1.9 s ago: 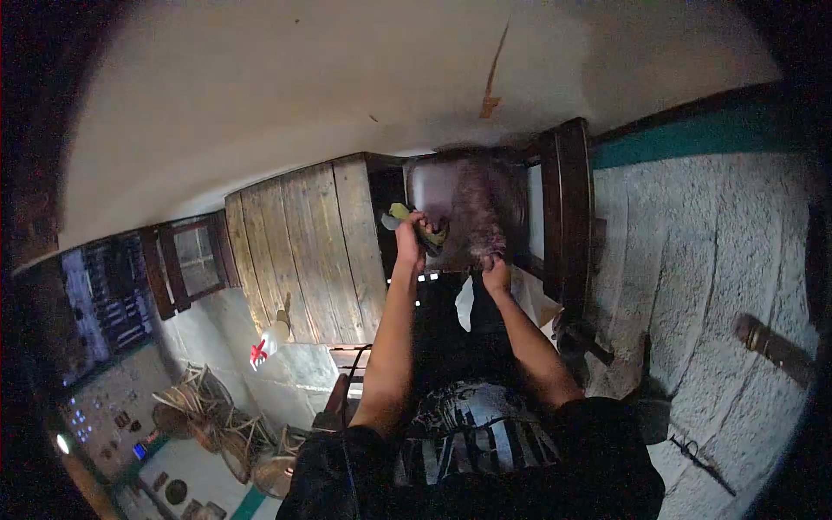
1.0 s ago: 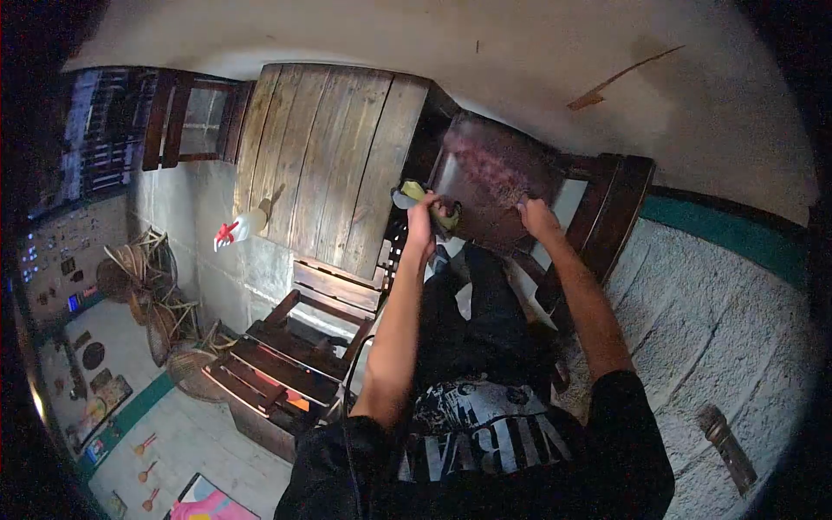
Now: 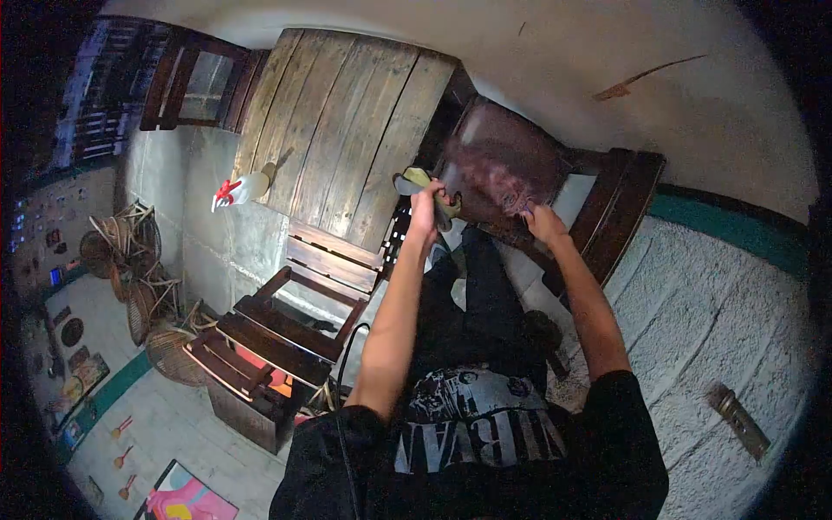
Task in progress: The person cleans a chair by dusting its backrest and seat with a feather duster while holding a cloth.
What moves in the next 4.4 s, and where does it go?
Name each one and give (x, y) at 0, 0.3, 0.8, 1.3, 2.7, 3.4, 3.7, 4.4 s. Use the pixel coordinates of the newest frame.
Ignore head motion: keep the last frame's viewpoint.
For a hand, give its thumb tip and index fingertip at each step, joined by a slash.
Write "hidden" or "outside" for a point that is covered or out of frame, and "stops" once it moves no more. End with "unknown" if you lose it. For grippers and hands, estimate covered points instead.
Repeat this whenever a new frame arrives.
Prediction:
purple feather duster: (495, 181) (505, 161) (521, 145) (542, 163) (512, 219) (509, 170) (515, 169) (530, 176)
yellow-green and gray cloth: (425, 191) (441, 171) (474, 111) (496, 113) (498, 182) (499, 154) (493, 145) (523, 122)
left hand: (441, 183)/(439, 187) (454, 161)/(452, 166) (487, 101)/(487, 107) (512, 107)/(511, 112) (515, 183)/(511, 184) (512, 151)/(511, 152) (509, 143)/(504, 142) (535, 118)/(534, 126)
right hand: (526, 209)/(534, 211) (535, 194)/(542, 188) (541, 176)/(547, 176) (534, 200)/(539, 203) (499, 261)/(504, 259) (508, 221)/(512, 222) (517, 215)/(521, 215) (516, 207)/(520, 210)

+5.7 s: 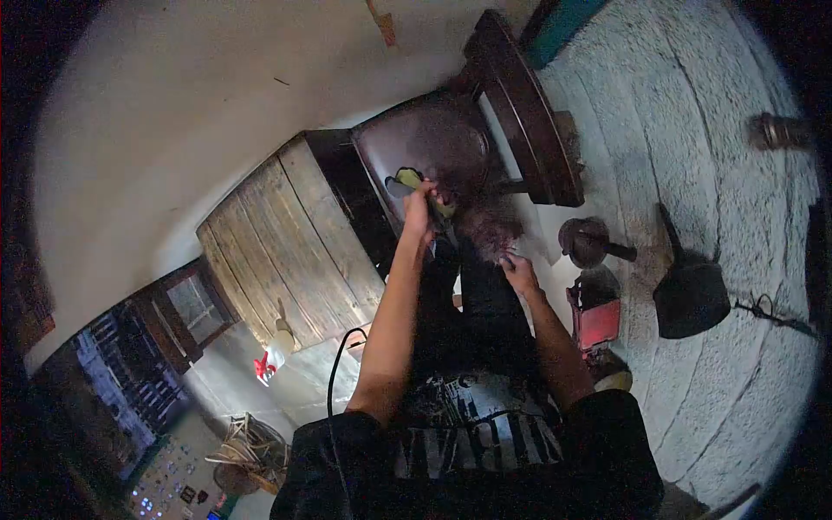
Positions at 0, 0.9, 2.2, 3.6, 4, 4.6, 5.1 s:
purple feather duster: (486, 227) (479, 241) (423, 157) (435, 148) (417, 167) (407, 163) (444, 137)
yellow-green and gray cloth: (419, 191) (417, 237) (338, 181) (369, 174) (354, 192) (329, 178) (356, 160)
left hand: (431, 182)/(433, 185) (427, 224)/(426, 229) (347, 166)/(349, 169) (377, 160)/(376, 162) (363, 179)/(362, 181) (336, 165)/(336, 167) (357, 144)/(357, 148)
right hand: (501, 258)/(505, 249) (499, 264)/(503, 259) (437, 192)/(447, 190) (461, 182)/(466, 183) (440, 187)/(446, 187) (436, 188)/(444, 185) (445, 179)/(456, 179)

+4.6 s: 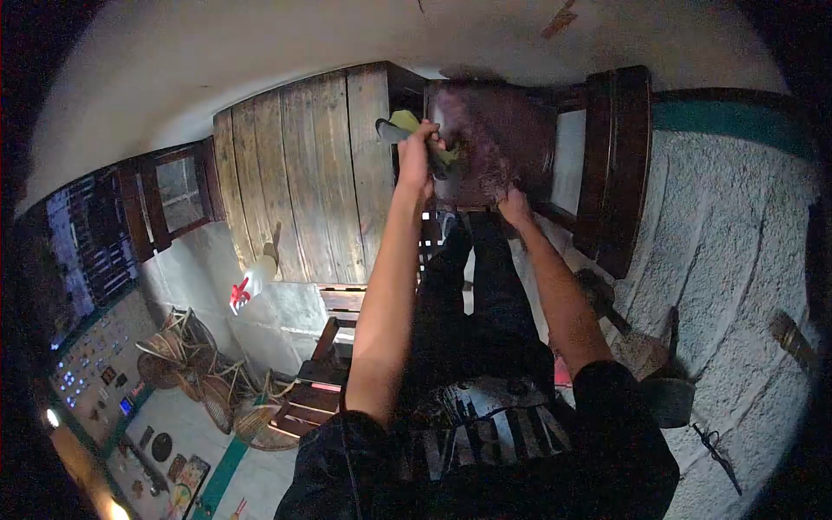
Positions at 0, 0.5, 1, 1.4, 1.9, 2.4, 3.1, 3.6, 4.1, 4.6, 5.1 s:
purple feather duster: (481, 149) (528, 144) (490, 161) (484, 182) (523, 182) (513, 194) (487, 239) (513, 248) (520, 244) (535, 206) (545, 189)
yellow-green and gray cloth: (417, 138) (459, 136) (471, 124) (461, 151) (457, 194) (471, 198) (446, 241) (451, 281) (486, 267) (515, 215) (515, 170)
left hand: (434, 128)/(432, 130) (469, 120)/(465, 123) (484, 114)/(479, 115) (474, 142)/(470, 147) (469, 180)/(466, 181) (479, 183)/(473, 188) (455, 231)/(451, 231) (458, 271)/(452, 271) (494, 255)/(490, 256) (524, 206)/(520, 205) (526, 161)/(520, 162)
right hand: (498, 189)/(505, 188) (509, 184)/(517, 188) (507, 209)/(512, 200) (514, 217)/(517, 207) (506, 229)/(511, 225) (519, 247)/(524, 243) (518, 273)/(521, 261) (515, 295)/(522, 285) (522, 291)/(529, 285) (537, 256)/(540, 254) (535, 230)/(538, 229)

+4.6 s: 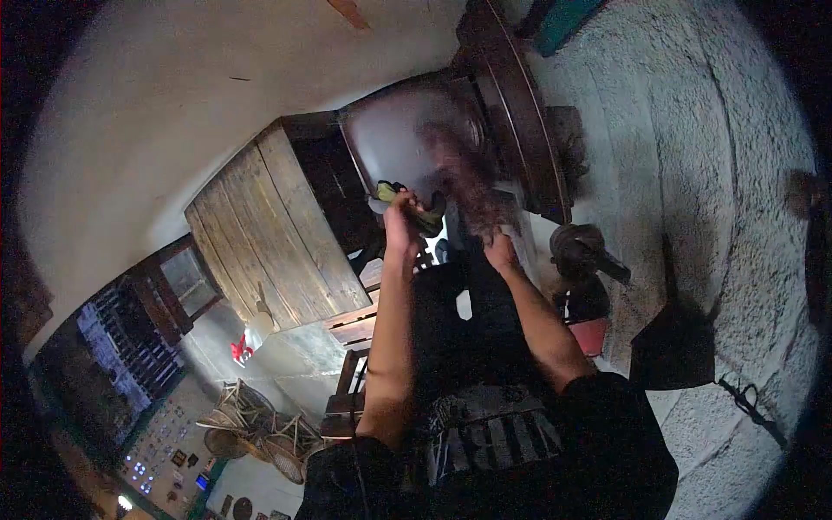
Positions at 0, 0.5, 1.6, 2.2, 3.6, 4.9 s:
purple feather duster: (467, 183) (467, 162) (401, 128) (382, 169) (448, 155) (423, 211)
yellow-green and gray cloth: (406, 205) (388, 163) (316, 127) (298, 132) (338, 194) (335, 260)
left hand: (410, 193)/(409, 193) (395, 149)/(391, 153) (317, 115)/(317, 118) (301, 119)/(300, 122) (341, 180)/(341, 183) (334, 249)/(334, 245)
right hand: (488, 233)/(494, 229) (471, 208)/(477, 205) (398, 170)/(407, 167) (400, 185)/(408, 179) (457, 209)/(464, 204) (461, 201)/(472, 192)

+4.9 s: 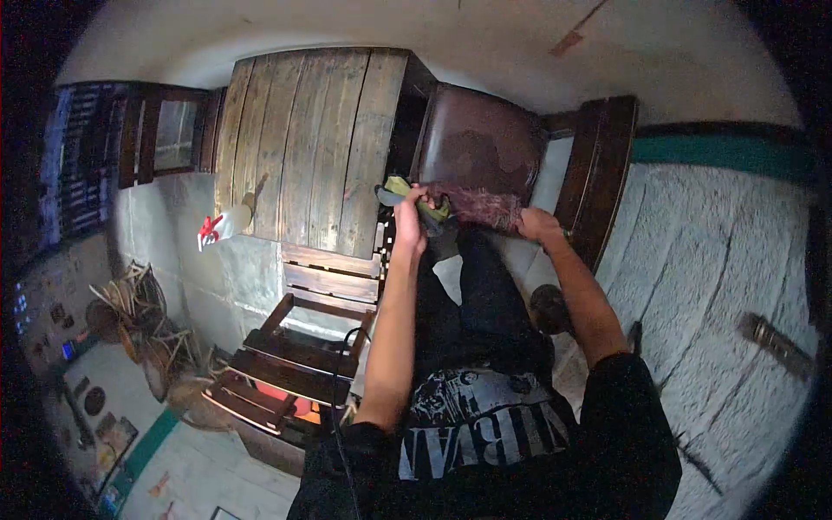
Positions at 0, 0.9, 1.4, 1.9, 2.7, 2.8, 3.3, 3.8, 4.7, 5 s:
purple feather duster: (478, 208) (474, 134) (489, 132) (465, 135) (507, 139) (480, 139) (516, 152) (493, 183) (472, 253) (478, 260)
yellow-green and gray cloth: (413, 199) (429, 128) (442, 130) (444, 112) (485, 86) (485, 82) (484, 103) (479, 146) (458, 223) (468, 236)
left hand: (422, 189)/(421, 186) (437, 114)/(437, 116) (449, 118)/(446, 120) (459, 106)/(456, 106) (494, 77)/(491, 79) (492, 74)/(489, 76) (492, 91)/(487, 92) (480, 127)/(480, 133) (460, 209)/(463, 213) (468, 223)/(475, 226)
right hand: (517, 220)/(524, 219) (505, 153)/(515, 156) (502, 171)/(511, 176) (473, 174)/(474, 186) (487, 163)/(497, 165) (477, 163)/(486, 165) (485, 183)/(493, 180) (491, 229)/(494, 231) (482, 296)/(489, 292) (482, 301)/(491, 294)

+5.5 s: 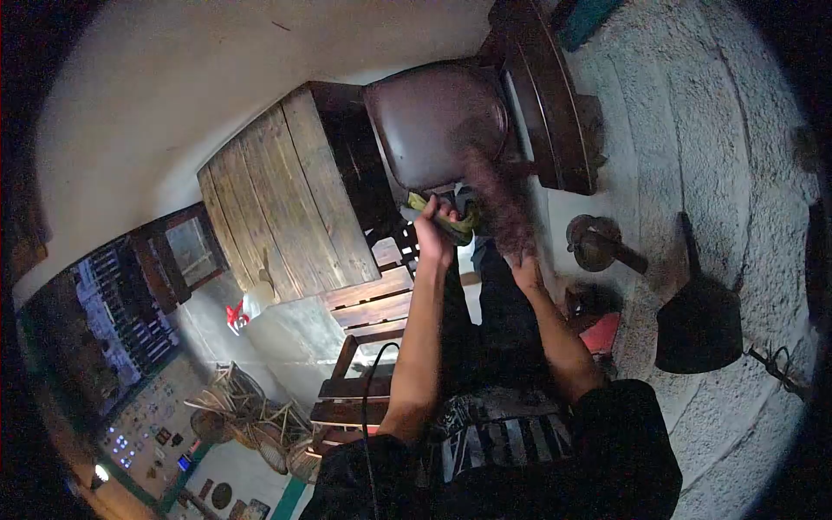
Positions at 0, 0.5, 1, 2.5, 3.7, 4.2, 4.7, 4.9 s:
purple feather duster: (501, 205) (473, 161) (434, 154) (511, 160) (492, 201) (442, 184) (422, 145) (420, 100)
yellow-green and gray cloth: (439, 216) (397, 159) (353, 115) (443, 129) (402, 210) (381, 195) (366, 160) (349, 147)
left hand: (433, 196)/(438, 197) (395, 141)/(398, 147) (355, 100)/(359, 107) (450, 113)/(451, 125) (408, 191)/(412, 199) (383, 178)/(386, 185) (364, 143)/(367, 148) (348, 129)/(354, 134)
right hand: (512, 255)/(520, 248) (477, 214)/(486, 211) (441, 171)/(452, 178) (515, 214)/(516, 217) (498, 250)/(508, 245) (478, 216)/(486, 211) (465, 173)/(474, 170) (458, 127)/(471, 130)

